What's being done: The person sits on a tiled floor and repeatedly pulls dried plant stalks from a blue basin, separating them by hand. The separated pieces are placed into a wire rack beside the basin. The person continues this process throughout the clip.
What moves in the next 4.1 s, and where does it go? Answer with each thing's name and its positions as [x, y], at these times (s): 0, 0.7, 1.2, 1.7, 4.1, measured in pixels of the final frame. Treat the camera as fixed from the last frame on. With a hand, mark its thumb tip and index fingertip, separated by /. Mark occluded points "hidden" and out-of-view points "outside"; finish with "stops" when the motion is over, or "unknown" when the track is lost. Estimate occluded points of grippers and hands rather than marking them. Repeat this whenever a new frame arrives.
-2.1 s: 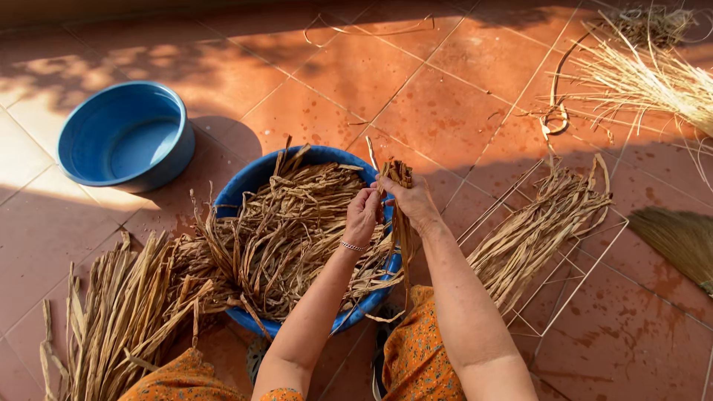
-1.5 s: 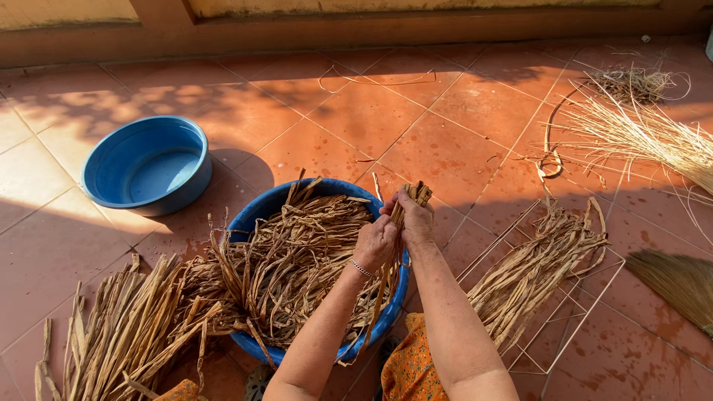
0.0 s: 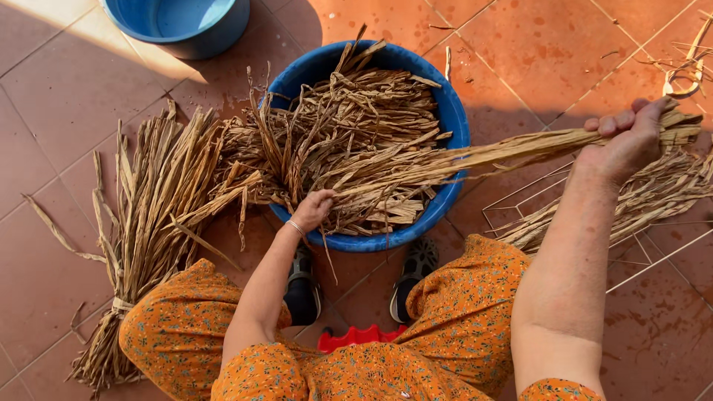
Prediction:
bunch of dried stalks: [496, 156] [488, 65] [405, 115] [368, 179] [435, 16]
left hand: [330, 202]/[334, 196] [426, 156]/[421, 132] [331, 176]/[338, 165] [343, 195]/[354, 175] [412, 107]/[406, 82]

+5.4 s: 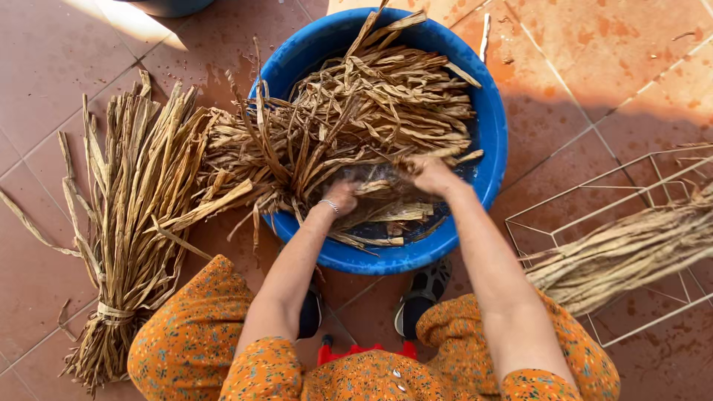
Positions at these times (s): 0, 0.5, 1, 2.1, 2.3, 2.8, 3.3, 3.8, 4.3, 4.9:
bunch of dried stalks: [377, 184] [461, 104] [523, 38] [648, 195] outside [664, 256] [615, 254] hidden hidden hidden
left hand: [349, 203]/[363, 187] [368, 192]/[356, 181] [357, 109]/[354, 105] [620, 63]/[645, 21] outside [456, 163]/[464, 148] [402, 176]/[403, 161] [376, 170]/[376, 162] [405, 177]/[402, 168] [451, 207]/[452, 196]
right hand: [405, 175]/[407, 158] [592, 34]/[570, 37] outside outside outside [614, 301]/[628, 305] [547, 312]/[545, 281] [607, 302]/[611, 277] [500, 175]/[504, 158] [504, 153]/[491, 151]

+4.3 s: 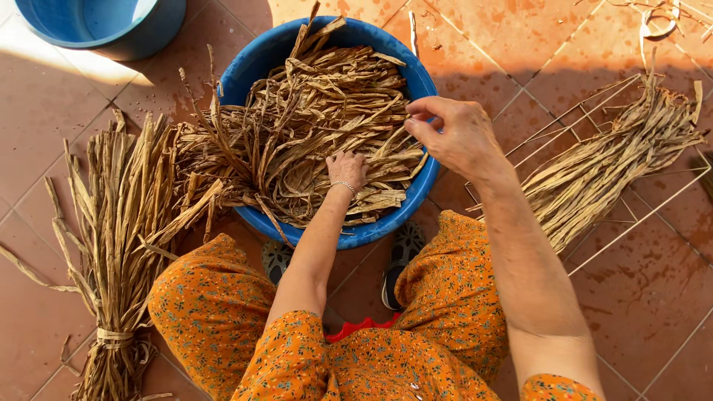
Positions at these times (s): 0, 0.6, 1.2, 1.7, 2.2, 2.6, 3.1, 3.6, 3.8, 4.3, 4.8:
thin bunch of dried stalks: hidden [406, 150] [419, 127] [433, 143] [461, 169] [463, 163] [440, 142] [438, 171] [414, 118] [407, 155] [443, 131]
left hand: [364, 166]/[361, 159] [393, 175]/[394, 165] [413, 138]/[414, 145] [425, 170]/[421, 173] [372, 224]/[370, 225] [321, 216]/[318, 217] [366, 178]/[371, 169] [362, 150]/[365, 143] [379, 153]/[378, 144] [401, 123]/[403, 129] [423, 169]/[419, 176]
right hand: [413, 127]/[415, 112] [422, 111]/[415, 114] [429, 101]/[413, 114] [479, 65]/[466, 78] [602, 69]/[596, 71] [654, 77]/[637, 83] [505, 69]/[486, 70] [431, 109]/[431, 114] [411, 104]/[403, 107] [409, 91]/[393, 110] [507, 52]/[501, 63]

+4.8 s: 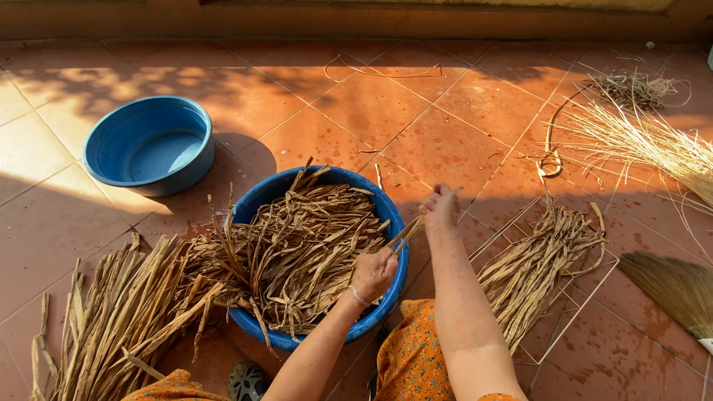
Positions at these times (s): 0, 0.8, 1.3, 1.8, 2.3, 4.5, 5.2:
thin bunch of dried stalks: [405, 234] [427, 264] [401, 248] [417, 263] [383, 235] [385, 240] [404, 241]
left hand: [391, 259]/[389, 267] [328, 319]/[325, 319] [335, 280]/[336, 274] [364, 256]/[364, 240] [373, 234]/[376, 231] [310, 293]/[311, 290] [365, 257]/[360, 250]
right hand: [443, 185]/[441, 192] [530, 209]/[527, 216] [421, 196]/[413, 198] [397, 207]/[399, 210] [369, 218]/[363, 217] [436, 161]/[431, 171] [412, 180]/[412, 187]

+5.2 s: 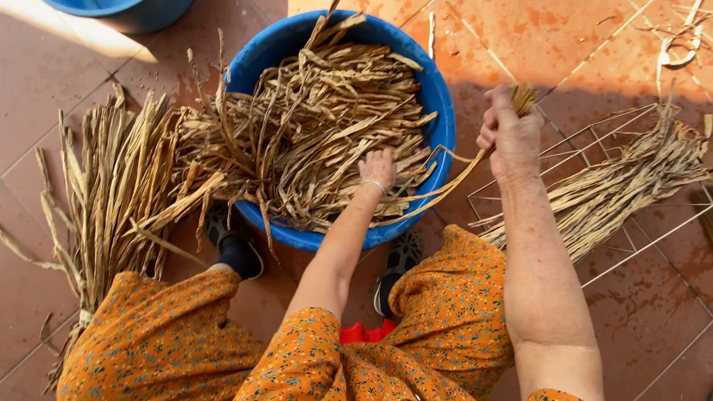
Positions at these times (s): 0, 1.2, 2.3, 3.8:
thin bunch of dried stalks: [462, 176] [426, 177] [456, 156] [469, 155]
left hand: [396, 165]/[390, 154] [400, 128]/[407, 137] [435, 189]/[429, 193] [347, 185]/[348, 177]
right hand: [499, 87]/[493, 98] [417, 115]/[403, 113] [506, 81]/[495, 88] [585, 91]/[558, 97]

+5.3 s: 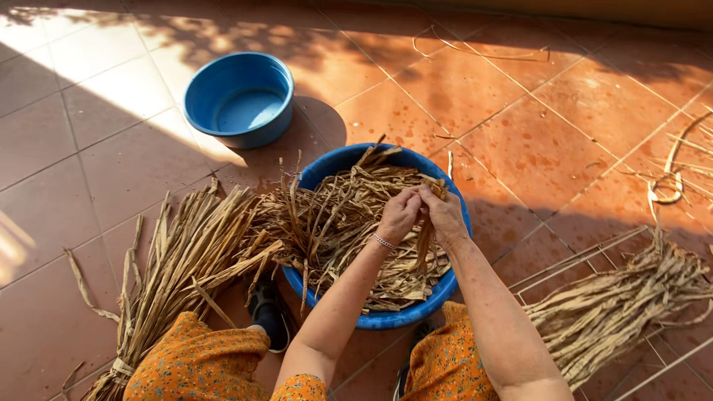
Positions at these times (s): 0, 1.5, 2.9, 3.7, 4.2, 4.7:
thin bunch of dried stalks: [424, 234] [488, 261] [429, 223] [408, 219] [430, 194] [464, 227]
left hand: [419, 196]/[427, 192] [371, 298]/[367, 304] [394, 227]/[400, 221] [400, 185]/[408, 183] [425, 196]/[426, 204] [420, 261]/[418, 267]
right hand: [423, 188]/[416, 191] [609, 224]/[602, 226] [437, 170]/[429, 168] [408, 172]/[398, 177] [448, 156]/[439, 163] [528, 181]/[518, 181]

